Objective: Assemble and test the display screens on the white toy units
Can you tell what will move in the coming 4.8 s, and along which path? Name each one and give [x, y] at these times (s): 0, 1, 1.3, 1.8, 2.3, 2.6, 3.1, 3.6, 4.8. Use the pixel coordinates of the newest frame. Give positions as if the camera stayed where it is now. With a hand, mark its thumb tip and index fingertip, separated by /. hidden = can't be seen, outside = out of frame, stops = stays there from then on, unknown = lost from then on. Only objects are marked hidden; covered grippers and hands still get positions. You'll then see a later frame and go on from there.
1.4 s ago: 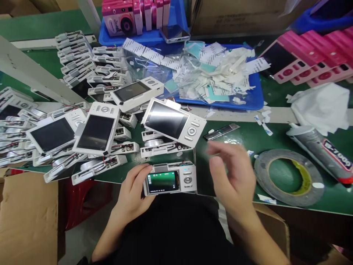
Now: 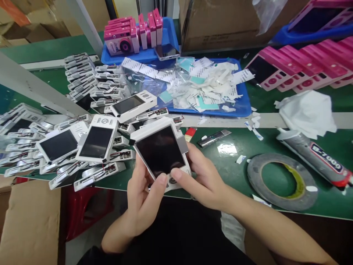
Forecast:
white toy camera with blue indicator light: [172, 184] [172, 184] [172, 184] [162, 178] [162, 182] [166, 183] [167, 185] [164, 184] [167, 190]
white toy camera: [163, 152] [164, 156] [168, 131] [148, 136] stops
left hand: [164, 173]/[149, 140] [146, 176]/[145, 143] [152, 197]/[142, 163] [154, 187]/[143, 164] [155, 191]/[147, 168] [158, 191]/[151, 167] [165, 202]/[153, 170] [159, 192]/[148, 167] [163, 200]/[149, 178]
right hand: [168, 169]/[160, 141] [180, 168]/[164, 136] [178, 134]/[177, 111] [163, 134]/[164, 114] [187, 171]/[181, 160] [179, 178]/[174, 165] [178, 179]/[173, 170] [179, 184]/[173, 163] [182, 192]/[181, 161]

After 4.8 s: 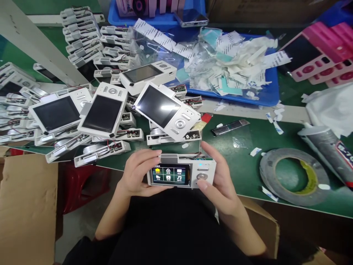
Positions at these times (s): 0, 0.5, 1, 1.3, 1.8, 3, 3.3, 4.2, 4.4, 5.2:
white toy camera with blue indicator light: [181, 173] [180, 169] [180, 168] [181, 169] [180, 168] [176, 170] [176, 170] [177, 172] [182, 166] [179, 167]
left hand: [173, 183]/[163, 158] [174, 182]/[163, 153] [176, 182]/[166, 155] [176, 182]/[166, 154] [175, 182]/[165, 153] [154, 169]/[157, 157] [145, 148]/[136, 168] [167, 181]/[160, 164] [170, 205]/[170, 158] [171, 183]/[169, 156]
right hand: [196, 177]/[200, 144] [198, 167]/[195, 139] [193, 166]/[191, 141] [196, 163]/[191, 141] [196, 163]/[190, 143] [190, 168]/[185, 145] [192, 169]/[185, 146] [196, 165]/[191, 145] [196, 162]/[194, 143] [202, 162]/[193, 150]

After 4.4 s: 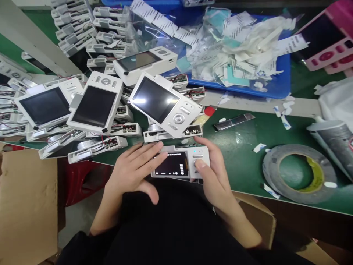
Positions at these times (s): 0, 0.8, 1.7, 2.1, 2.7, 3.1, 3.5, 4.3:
black tape-wrapped blade: [234, 121] [234, 121] [223, 127] [256, 134] [231, 151] [227, 148] [221, 146] [229, 180]
left hand: [166, 204]/[167, 155] [168, 181]/[165, 153] [169, 177]/[164, 151] [169, 175]/[165, 148] [167, 170]/[168, 147] [170, 174]/[167, 150] [171, 175]/[168, 152] [161, 169]/[165, 169]
right hand: [195, 159]/[193, 139] [201, 159]/[191, 146] [229, 134]/[223, 121] [235, 139]/[237, 139] [210, 162]/[211, 157] [207, 158]/[211, 155] [203, 159]/[202, 153] [214, 190]/[211, 184]

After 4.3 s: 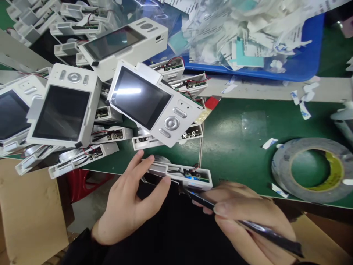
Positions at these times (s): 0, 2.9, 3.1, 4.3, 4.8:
white toy camera with blue indicator light: [179, 175] [177, 173] [178, 176] [181, 183] [180, 180]
black tape-wrapped blade: [240, 221] [222, 207] [217, 203] hidden hidden
left hand: [156, 178]/[160, 179] [159, 174]/[157, 188] [159, 174]/[153, 195] [158, 177]/[165, 190] [158, 173]/[160, 189]
right hand: [216, 207]/[214, 210] [217, 215]/[200, 198] [212, 217]/[196, 206] unknown

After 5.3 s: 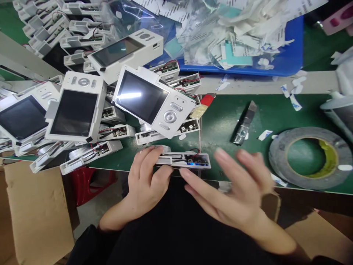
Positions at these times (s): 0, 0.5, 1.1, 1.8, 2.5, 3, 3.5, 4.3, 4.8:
white toy camera with blue indicator light: [181, 160] [173, 157] [159, 214] [165, 220] [167, 227] [167, 221] [165, 219] [169, 218] [168, 215]
left hand: [165, 162]/[168, 168] [164, 163]/[168, 168] [135, 229]/[162, 175] [173, 210]/[178, 193] [169, 213]/[181, 199] [170, 206]/[176, 188] [171, 241]/[182, 185] [176, 237]/[181, 187] [168, 231]/[174, 182]
right hand: [194, 175]/[182, 171] [178, 168]/[174, 166] [183, 210]/[179, 211] [174, 217]/[172, 209] [178, 227]/[179, 218] [177, 226]/[172, 216] [179, 231]/[174, 226] [183, 231]/[175, 224] [198, 235]/[186, 237]

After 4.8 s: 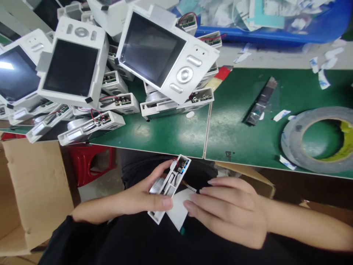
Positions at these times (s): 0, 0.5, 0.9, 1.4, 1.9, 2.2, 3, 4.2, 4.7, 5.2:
white toy camera with blue indicator light: [170, 189] [170, 194] [172, 195] [168, 191] [168, 189] [169, 188] [176, 190] [181, 199] [183, 200] [183, 201]
left hand: [171, 201]/[176, 161] [177, 213]/[173, 157] [178, 219]/[173, 155] [170, 202]/[173, 156] [172, 191]/[176, 159] [173, 200]/[180, 161] [183, 200]/[187, 171] [188, 219]/[195, 182] [183, 200]/[191, 192] [190, 220]/[196, 185]

